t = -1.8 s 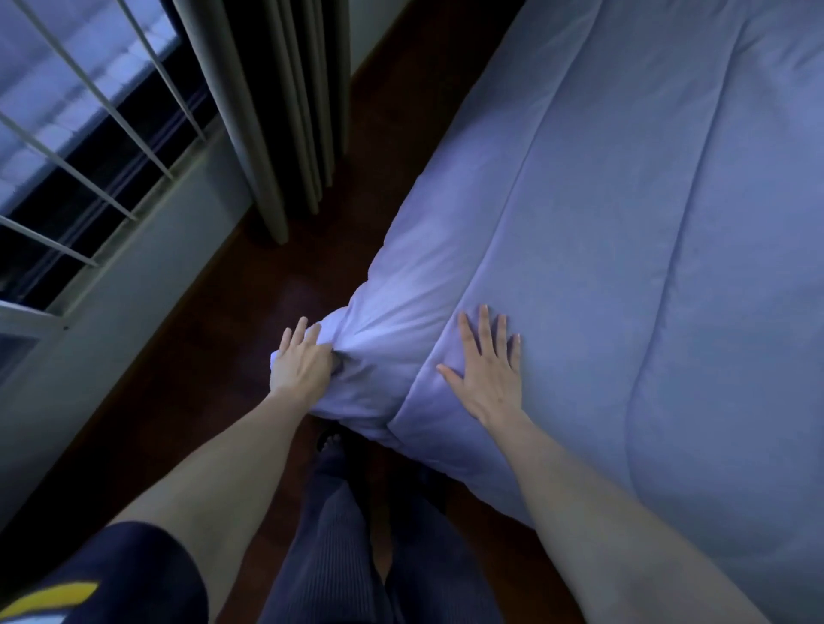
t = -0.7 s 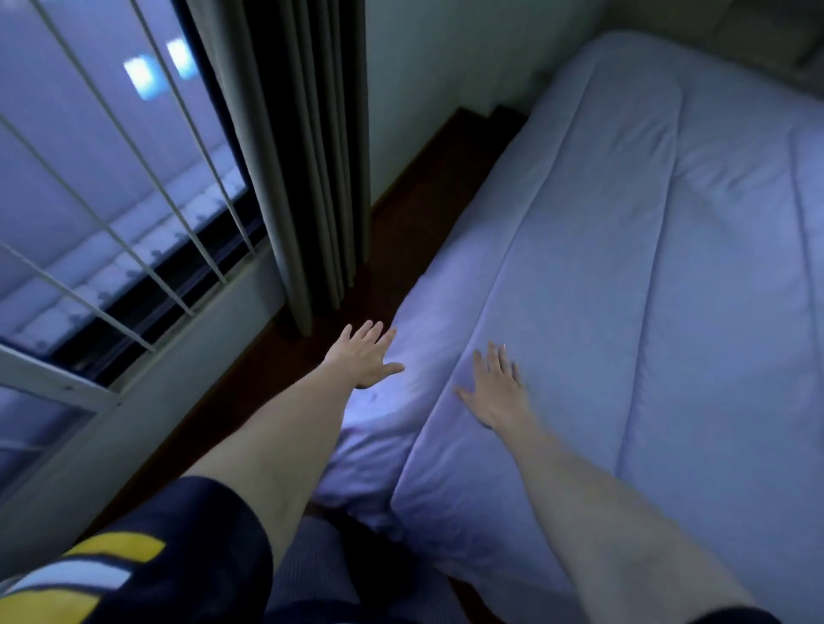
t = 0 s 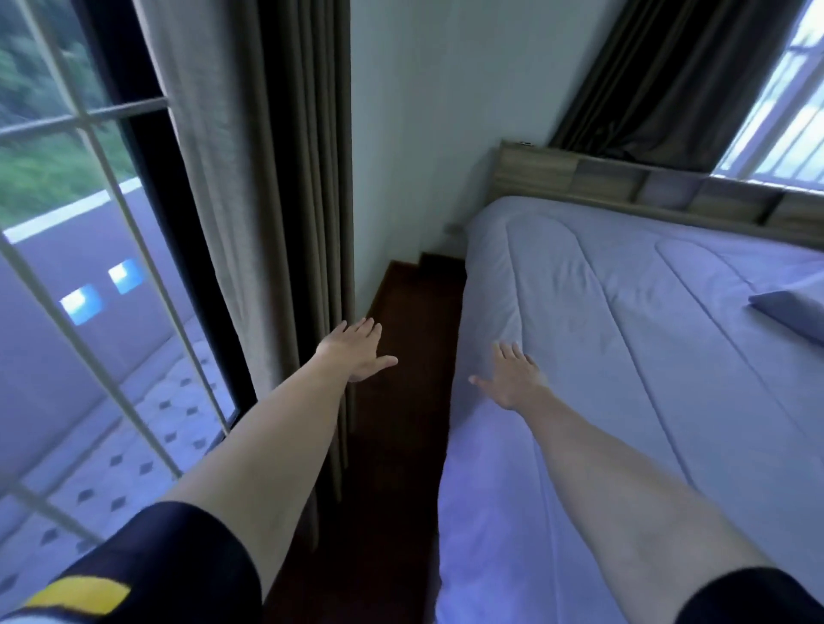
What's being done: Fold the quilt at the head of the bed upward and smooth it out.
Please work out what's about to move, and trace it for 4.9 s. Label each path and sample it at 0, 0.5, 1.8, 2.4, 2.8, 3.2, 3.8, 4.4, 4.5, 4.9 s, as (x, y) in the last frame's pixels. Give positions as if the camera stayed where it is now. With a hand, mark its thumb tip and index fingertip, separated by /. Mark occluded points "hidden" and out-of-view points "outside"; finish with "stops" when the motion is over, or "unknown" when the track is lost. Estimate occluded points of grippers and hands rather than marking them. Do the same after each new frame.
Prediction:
lavender quilt: (657, 360) (657, 360) (657, 360) (657, 360) (657, 360) (559, 190) (557, 196) (546, 199) stops
left hand: (395, 356)/(378, 319) (410, 291)/(401, 265) (470, 173)/(467, 166) (494, 178)/(494, 175) (503, 191)/(508, 192) (512, 191)/(514, 198) (508, 190)/(512, 192) (496, 210)/(514, 204) (494, 210)/(511, 204) (511, 208)/(526, 208)
right hand: (472, 371)/(500, 335) (471, 305)/(497, 281) (499, 187)/(516, 181) (512, 192)/(529, 190) (508, 204)/(526, 206) (504, 207)/(522, 209) (502, 205)/(520, 207) (495, 215)/(516, 218) (490, 219)/(512, 220) (513, 215)/(529, 221)

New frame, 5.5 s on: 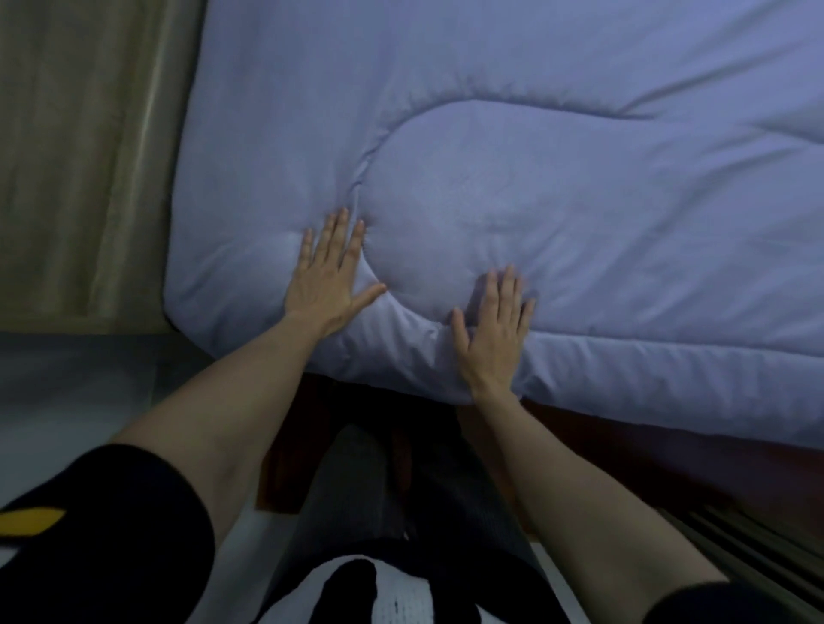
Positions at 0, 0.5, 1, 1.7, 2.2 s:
lavender quilt: (515, 193) (525, 200) (590, 183) outside outside
left hand: (382, 284)/(352, 225) (390, 299)/(351, 239) (400, 308)/(367, 247) outside outside
right hand: (457, 311)/(495, 275) (516, 292)/(561, 266) (522, 354)/(584, 336) outside outside

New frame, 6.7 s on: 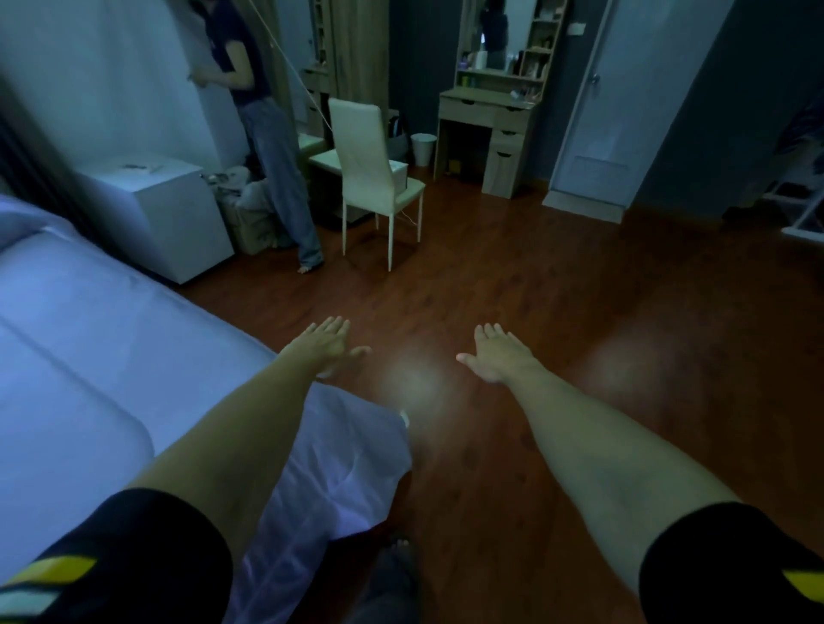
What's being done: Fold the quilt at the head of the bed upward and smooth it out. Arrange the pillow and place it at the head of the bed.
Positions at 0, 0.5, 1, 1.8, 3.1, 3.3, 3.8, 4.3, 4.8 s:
lavender pillow: (26, 221) (26, 221) (26, 221) (26, 221) outside outside outside outside outside

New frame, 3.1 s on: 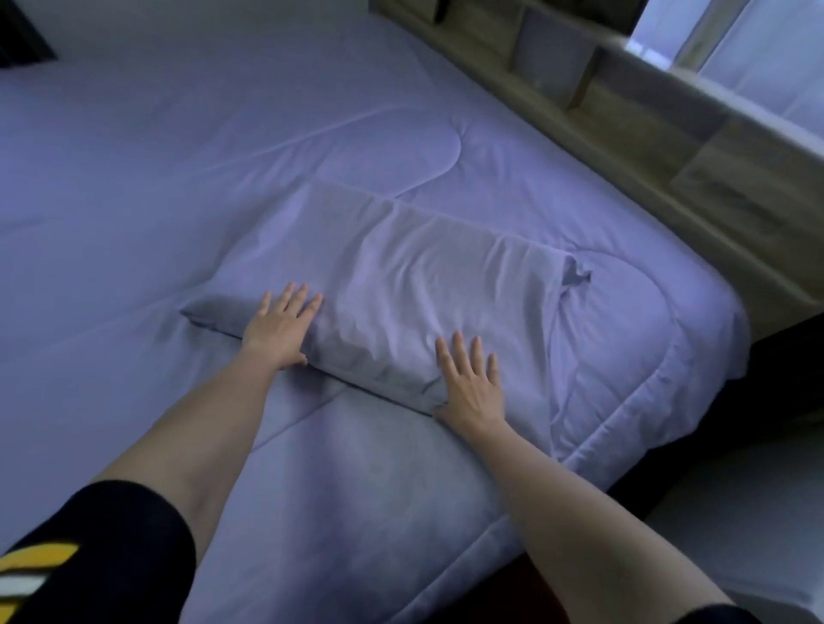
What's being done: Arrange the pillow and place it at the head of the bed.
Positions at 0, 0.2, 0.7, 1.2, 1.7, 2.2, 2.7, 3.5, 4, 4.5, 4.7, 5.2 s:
lavender pillow: (393, 296) (390, 286) (398, 282) (458, 313) (457, 317) (447, 321) (443, 322) (452, 322) stops
left hand: (306, 358)/(315, 292) (309, 326)/(321, 290) (315, 332)/(317, 335) (431, 396)/(430, 389) (436, 349)/(400, 336) (403, 340)/(359, 316) (395, 297)/(356, 273) (452, 357)/(393, 331) (439, 440)/(365, 390) (444, 427)/(397, 378) (449, 397)/(391, 353) (403, 349)/(365, 318)
right hand: (441, 402)/(444, 335) (454, 381)/(444, 326) (487, 359)/(467, 337) (572, 346)/(543, 309) (468, 336)/(458, 291) (497, 262)/(507, 234) (438, 264)/(436, 232) (478, 323)/(473, 288) (548, 300)/(559, 270) (519, 348)/(516, 311) (495, 310)/(496, 271) (435, 332)/(432, 290)

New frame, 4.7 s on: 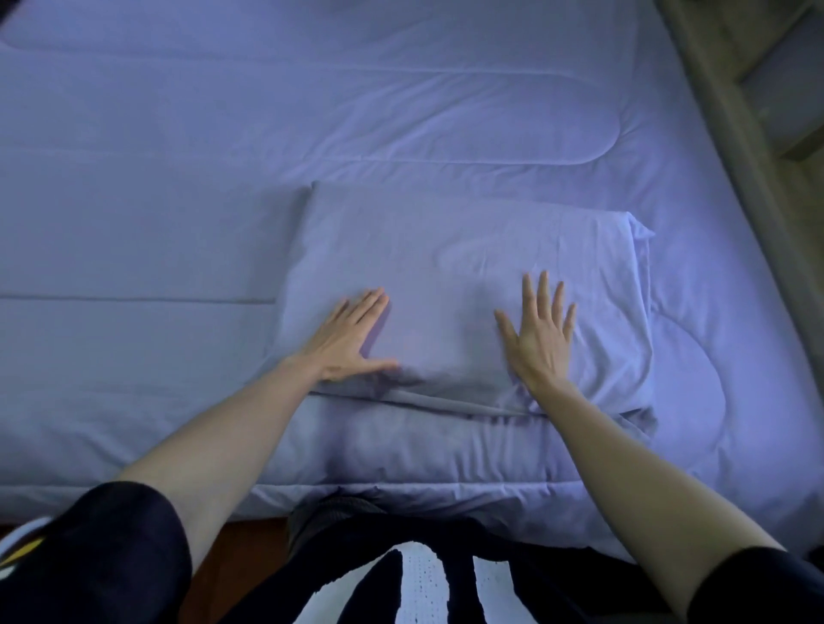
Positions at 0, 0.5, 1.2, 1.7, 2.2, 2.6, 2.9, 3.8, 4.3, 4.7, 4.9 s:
lavender pillow: (463, 302) (464, 300) (463, 302) (463, 302) (463, 302) (459, 304) (456, 303) (451, 358) (558, 347) (735, 291) (808, 287)
left hand: (397, 351)/(381, 288) (394, 292)/(381, 248) (431, 231)/(418, 191) (478, 246)/(466, 203) (482, 302)/(473, 252) (448, 307)/(442, 266) (419, 253)/(405, 210) (435, 237)/(428, 232) (579, 199)/(577, 193) (808, 114)/(800, 117) outside
right hand: (494, 306)/(523, 272) (431, 294)/(454, 257) (488, 225)/(517, 194) (544, 258)/(581, 230) (520, 299)/(558, 271) (485, 314)/(510, 283) (488, 261)/(512, 230) (522, 292)/(546, 307) (686, 324)/(703, 353) outside outside

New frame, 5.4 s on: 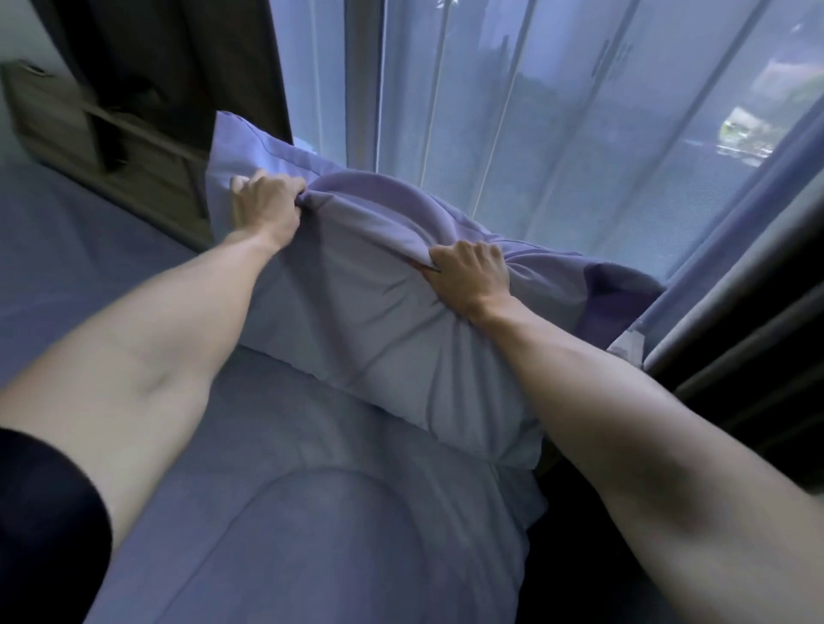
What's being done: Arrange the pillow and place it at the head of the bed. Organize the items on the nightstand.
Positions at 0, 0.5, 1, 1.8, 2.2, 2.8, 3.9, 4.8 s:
lavender pillow: (393, 302) (399, 330) (403, 326) (390, 299) stops
left hand: (293, 199)/(296, 206) (316, 248)/(332, 208) (352, 283)/(358, 220) (433, 401)/(426, 337) (607, 557)/(598, 474) outside outside outside
right hand: (419, 267)/(438, 270) (422, 291)/(445, 279) (445, 292)/(464, 258) (547, 413)/(576, 361) (737, 620)/(763, 563) outside outside outside

